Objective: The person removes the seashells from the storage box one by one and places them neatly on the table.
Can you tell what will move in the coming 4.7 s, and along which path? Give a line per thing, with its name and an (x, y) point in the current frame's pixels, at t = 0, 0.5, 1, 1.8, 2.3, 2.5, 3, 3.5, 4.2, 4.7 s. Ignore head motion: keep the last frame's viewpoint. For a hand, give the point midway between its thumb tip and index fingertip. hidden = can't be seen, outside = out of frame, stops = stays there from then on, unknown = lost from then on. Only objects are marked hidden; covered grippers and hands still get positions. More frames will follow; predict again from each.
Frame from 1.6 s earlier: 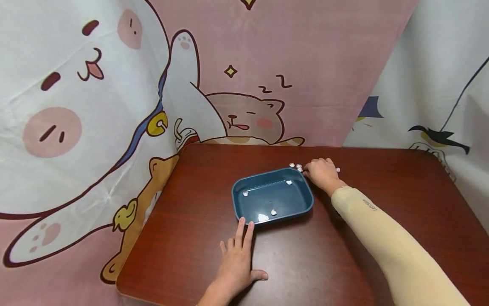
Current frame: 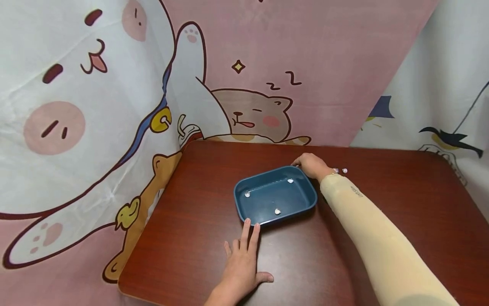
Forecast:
blue plastic storage box: (275, 196) (275, 196) (275, 196) (275, 196) (270, 196) (270, 198) (266, 201) stops
left hand: (272, 252) (272, 252) (272, 252) (271, 252) (268, 252) (263, 251) (253, 248) stops
right hand: (300, 168) (307, 167) (318, 165) (302, 165) (293, 168) (295, 171) (299, 175) (308, 177) (314, 174) (294, 168)

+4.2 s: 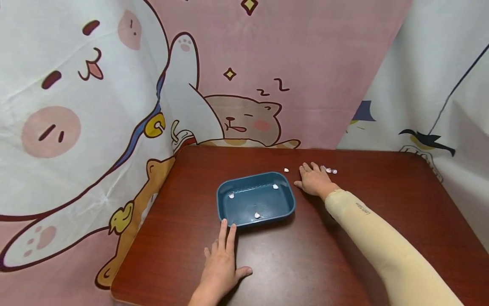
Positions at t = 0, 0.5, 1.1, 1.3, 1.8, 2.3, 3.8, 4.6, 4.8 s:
small white seashell: (287, 170) hidden hidden hidden hidden hidden (302, 166) stops
right hand: (304, 175) (285, 169) (283, 167) (283, 168) (284, 170) (284, 172) (308, 173) (310, 167) unknown

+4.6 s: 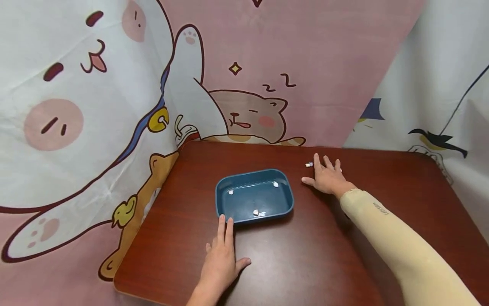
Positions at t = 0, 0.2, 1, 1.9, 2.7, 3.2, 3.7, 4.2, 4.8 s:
blue plastic storage box: (254, 196) (254, 196) (254, 196) (262, 207) (254, 199) (249, 201) (256, 203) stops
small white seashell: (256, 212) (256, 212) hidden (251, 214) (280, 183) (298, 163) (299, 170) (300, 176) (300, 176)
left hand: (246, 240) (246, 239) (249, 239) (254, 245) (249, 239) (239, 233) (237, 232) (234, 228) (232, 228)

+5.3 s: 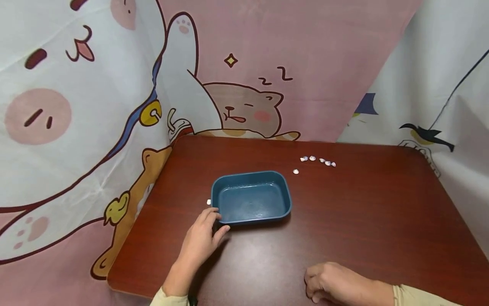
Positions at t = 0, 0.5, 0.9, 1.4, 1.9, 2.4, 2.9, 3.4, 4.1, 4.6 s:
blue plastic storage box: (251, 198) (251, 198) (251, 198) (251, 198) (251, 198) (251, 198) (242, 204) (243, 191) stops
left hand: (230, 224) (231, 226) (231, 226) (231, 226) (233, 226) (232, 226) (224, 220) (230, 221) (192, 236) (200, 233)
right hand: (316, 295) (308, 183) (307, 176) (311, 179) (309, 178) (307, 169) (285, 241) (251, 243) (192, 206) (217, 232)

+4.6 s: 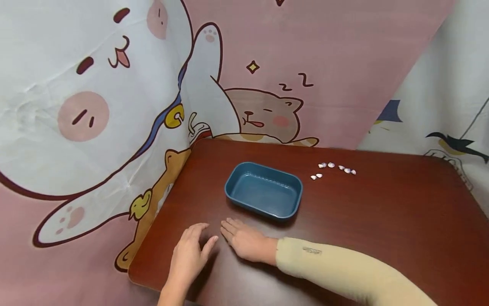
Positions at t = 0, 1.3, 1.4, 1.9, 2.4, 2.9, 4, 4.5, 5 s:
blue plastic storage box: (264, 191) (264, 191) (260, 194) (256, 197) stops
small white seashell: (226, 204) (226, 204) (226, 204) (280, 191) (332, 178) hidden (338, 175) (338, 175) hidden
left hand: (217, 233) (245, 215) (244, 215) (244, 220) (246, 221) (244, 223) (241, 224) stops
right hand: (233, 234) (357, 202) (358, 202) (345, 204) (339, 182) (340, 173) (319, 180) (318, 181) (331, 183)

